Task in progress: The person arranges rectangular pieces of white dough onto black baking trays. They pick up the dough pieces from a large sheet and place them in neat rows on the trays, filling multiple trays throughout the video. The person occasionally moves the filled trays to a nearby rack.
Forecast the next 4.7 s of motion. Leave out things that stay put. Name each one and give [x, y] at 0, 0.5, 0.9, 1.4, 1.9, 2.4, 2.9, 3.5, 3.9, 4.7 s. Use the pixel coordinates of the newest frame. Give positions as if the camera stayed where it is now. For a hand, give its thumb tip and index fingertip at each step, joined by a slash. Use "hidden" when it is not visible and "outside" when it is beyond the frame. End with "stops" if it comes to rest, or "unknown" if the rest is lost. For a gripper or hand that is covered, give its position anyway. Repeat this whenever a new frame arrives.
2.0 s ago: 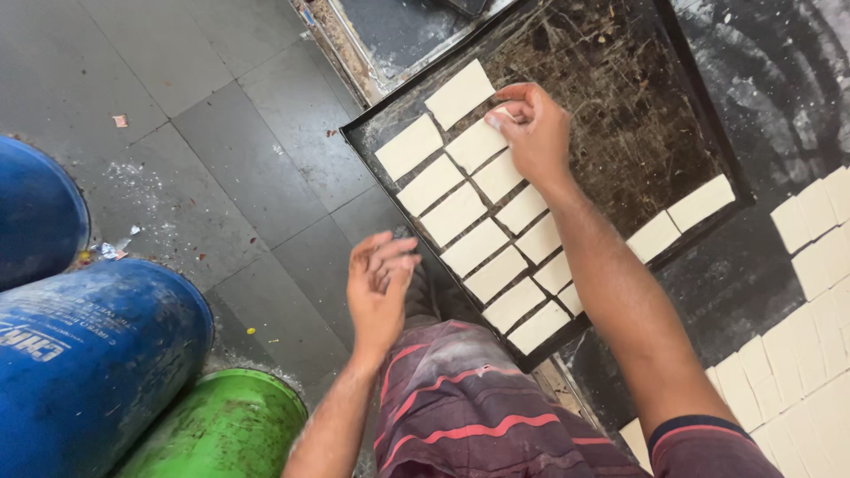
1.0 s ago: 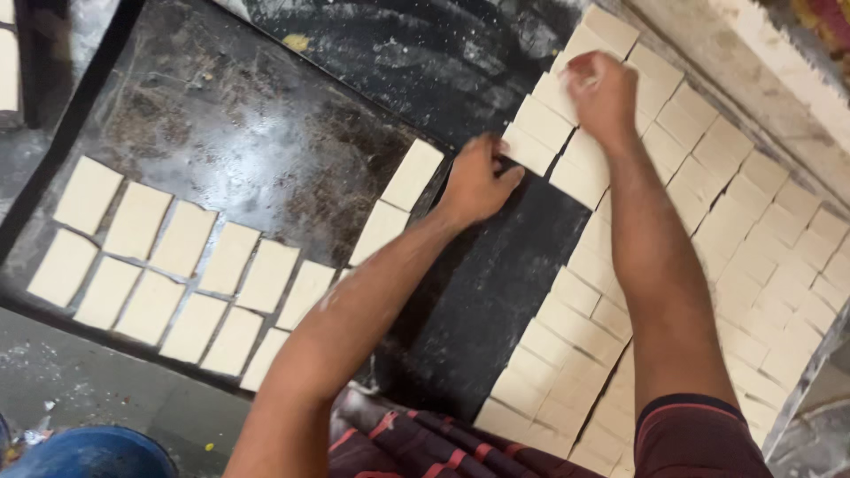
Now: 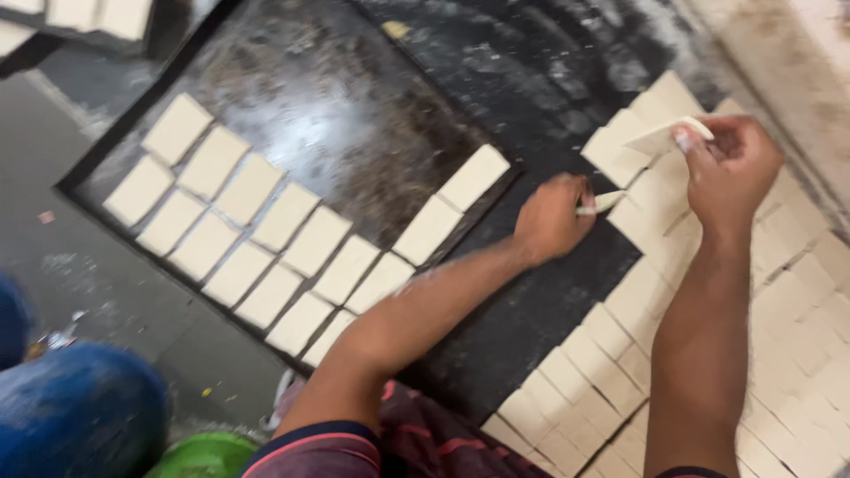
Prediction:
rectangular dough piece: [667, 134] [395, 222] [387, 209] [408, 206] stops
rectangular dough piece: [602, 203] [326, 342] [321, 323] [419, 185] [452, 148] stops
rectangular dough piece: [672, 97] [672, 97] [672, 97] [672, 97] [672, 97] [665, 87] [644, 100] [366, 177] [392, 181] [392, 181]
rectangular dough piece: [614, 157] [614, 157] [614, 157] [614, 157] [614, 157] [622, 153] [559, 232] [294, 327] [310, 277] [444, 129]
left hand: [586, 212]/[584, 202] [321, 349]/[321, 332] [321, 324]/[333, 307] [368, 231]/[374, 212] [443, 226]/[435, 200] [607, 141]/[587, 124] [547, 250]/[536, 238] [288, 331]/[290, 307] [296, 281]/[307, 257] [427, 233]/[431, 214]
right hand: [682, 134]/[696, 130] [402, 207]/[410, 195] [391, 193]/[400, 173] [436, 169]/[445, 138] [498, 148]/[508, 129] [646, 95]/[673, 70] [651, 97]/[674, 73] [369, 169]/[374, 146] [378, 175]/[386, 154] [463, 122]/[477, 96]

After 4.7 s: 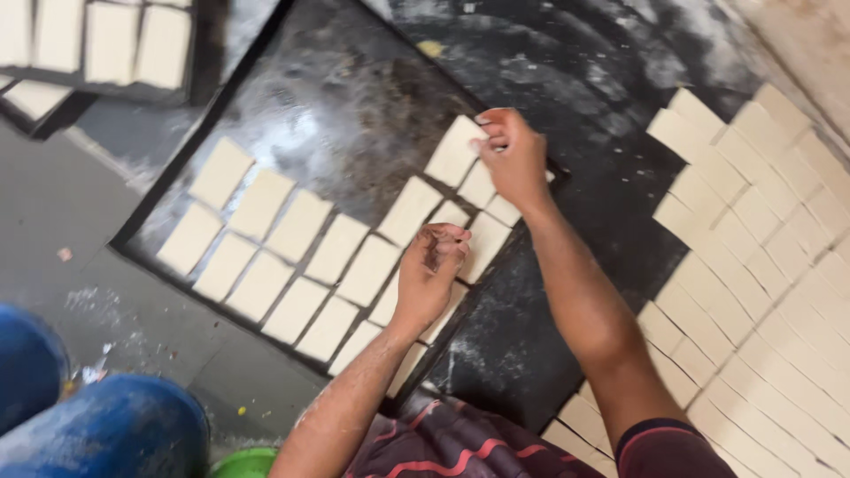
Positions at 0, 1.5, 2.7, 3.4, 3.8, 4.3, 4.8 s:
rectangular dough piece: [456, 150] [456, 127] stops
rectangular dough piece: [697, 114] [406, 177] [374, 176] stops
rectangular dough piece: [677, 135] [401, 294] [421, 127] [423, 97] stops
rectangular dough piece: hidden hidden [756, 112] [765, 84] [763, 70] [398, 162] [306, 156]
rectangular dough piece: hidden hidden [660, 225] [700, 186] [699, 197] [393, 305] [286, 314]
left hand: [457, 251]/[457, 232] [382, 301]/[372, 287] [393, 237]/[391, 225] [704, 189]/[655, 169] [687, 202]/[680, 192] [384, 306]/[374, 282] [276, 329]/[269, 299]
right hand: [472, 140]/[482, 115] [421, 159]/[415, 132] [428, 105]/[430, 70] [751, 91]/[771, 72] [748, 79]/[761, 65] [416, 143]/[423, 111] [318, 131]/[321, 104]

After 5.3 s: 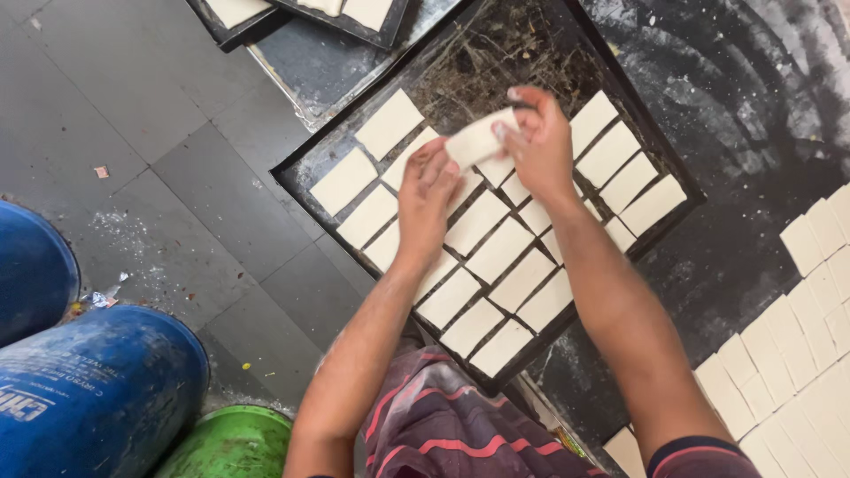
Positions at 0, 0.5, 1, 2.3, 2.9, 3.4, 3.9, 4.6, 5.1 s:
rectangular dough piece: [481, 138] [469, 119] stops
rectangular dough piece: hidden hidden [816, 196] [551, 95] [570, 96] stops
rectangular dough piece: [802, 246] [802, 246] [802, 246] [524, 244] [522, 123] [540, 70] [509, 65] stops
rectangular dough piece: hidden hidden hidden [841, 213] [841, 213] [841, 213] [841, 213] [819, 240] [806, 228]
left hand: [450, 170]/[442, 148] [490, 271]/[488, 247] [731, 235]/[722, 221] [510, 247]/[498, 239] [509, 130]/[505, 110] [484, 191]/[478, 169] [684, 213]/[681, 202] [752, 209]/[747, 206] [769, 236]/[757, 223]
right hand: [496, 128]/[510, 98] [527, 125]/[538, 100] [807, 197]/[824, 190] [569, 79]/[578, 64] [545, 98]/[545, 80] [569, 51]/[585, 18] [756, 189]/[770, 180] [772, 212]/[789, 202] outside

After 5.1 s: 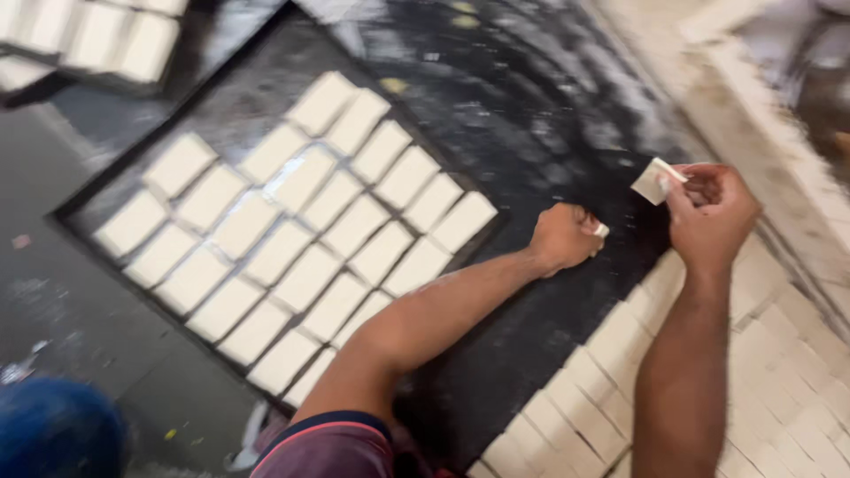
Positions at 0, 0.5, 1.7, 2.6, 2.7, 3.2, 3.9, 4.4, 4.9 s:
black baking tray: [279, 212] [279, 212] [279, 212] [216, 148] [158, 99] outside hidden hidden hidden
rectangular dough piece: [321, 102] [321, 102] outside outside outside outside outside outside hidden
rectangular dough piece: [657, 181] outside outside outside outside outside outside outside hidden
rectangular dough piece: [599, 231] outside outside outside outside outside outside outside hidden
left hand: [600, 244]/[593, 232] [165, 237]/[176, 220] [59, 186]/[43, 200] [37, 119]/[47, 173] outside outside outside [34, 248]/[48, 249] outside
right hand: [667, 175]/[685, 171] [223, 75]/[229, 52] [303, 70]/[324, 57] [430, 278]/[432, 296] [402, 261]/[408, 276] [178, 67]/[203, 94] outside outside outside

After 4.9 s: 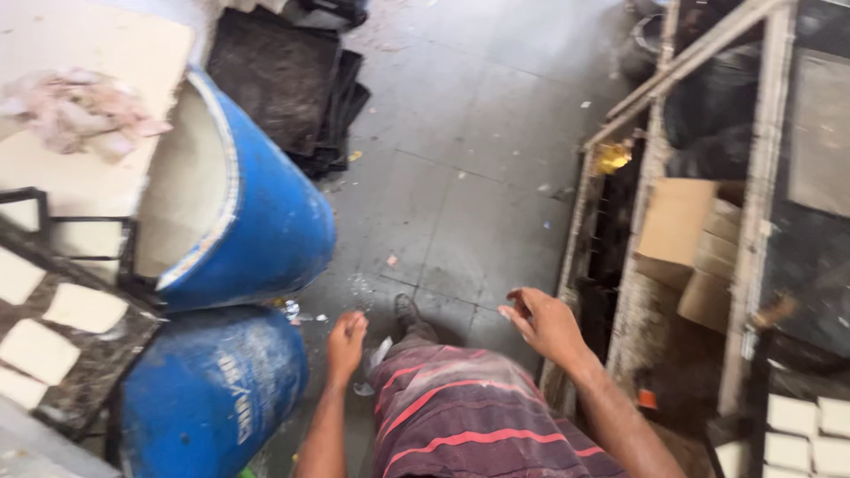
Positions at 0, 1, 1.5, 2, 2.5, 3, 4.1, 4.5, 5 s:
black baking tray: [272, 82] [272, 82] outside outside [311, 122] [479, 240] outside outside outside
left hand: [362, 317]/[362, 312] [277, 124]/[263, 114] [300, 192]/[291, 194] [239, 118]/[230, 111] [261, 89]/[256, 85] [351, 77]/[343, 48] outside outside outside
right hand: [502, 310]/[512, 297] [352, 109]/[362, 107] [305, 25]/[320, 41] outside [359, 147]/[365, 137] [502, 328]/[511, 318] outside outside outside

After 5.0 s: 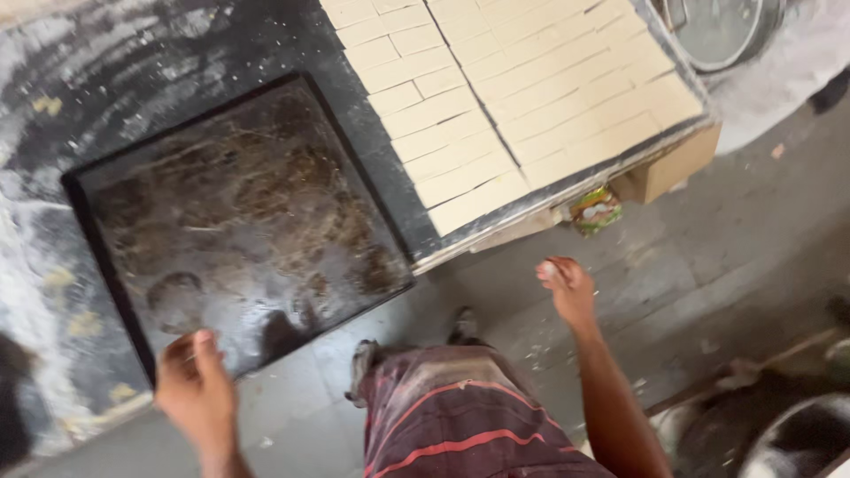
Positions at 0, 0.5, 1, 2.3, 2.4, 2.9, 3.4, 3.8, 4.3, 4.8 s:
rectangular dough piece: hidden [466, 208] [481, 166] [439, 302] [435, 305] [436, 296] stops
rectangular dough piece: hidden [478, 228] [507, 210] [444, 393] [439, 379] [412, 327] [406, 314] [406, 314] [406, 314] hidden
rectangular dough piece: hidden hidden hidden [478, 172] [478, 172] [478, 172] [478, 172] [478, 172] [441, 141] [370, 313]
rectangular dough piece: hidden hidden hidden [488, 217] [488, 217] [488, 217] [488, 217] [474, 181] [465, 173] [398, 386]
left hand: [201, 339]/[202, 337] [482, 248]/[459, 248] [506, 222]/[478, 223] [446, 398]/[428, 386] [441, 383]/[424, 370] [422, 413]/[385, 433] [459, 337]/[439, 334] [485, 180]/[458, 190] [480, 177]/[468, 177] [414, 384]/[382, 388]
right hand: [548, 266]/[548, 258] [506, 221]/[501, 213] [497, 199]/[474, 202] [430, 290]/[414, 283] [428, 293]/[409, 284] [404, 299]/[387, 291] [411, 263]/[394, 256] [474, 163]/[453, 169] [456, 159]/[439, 169] [373, 288]/[355, 281]

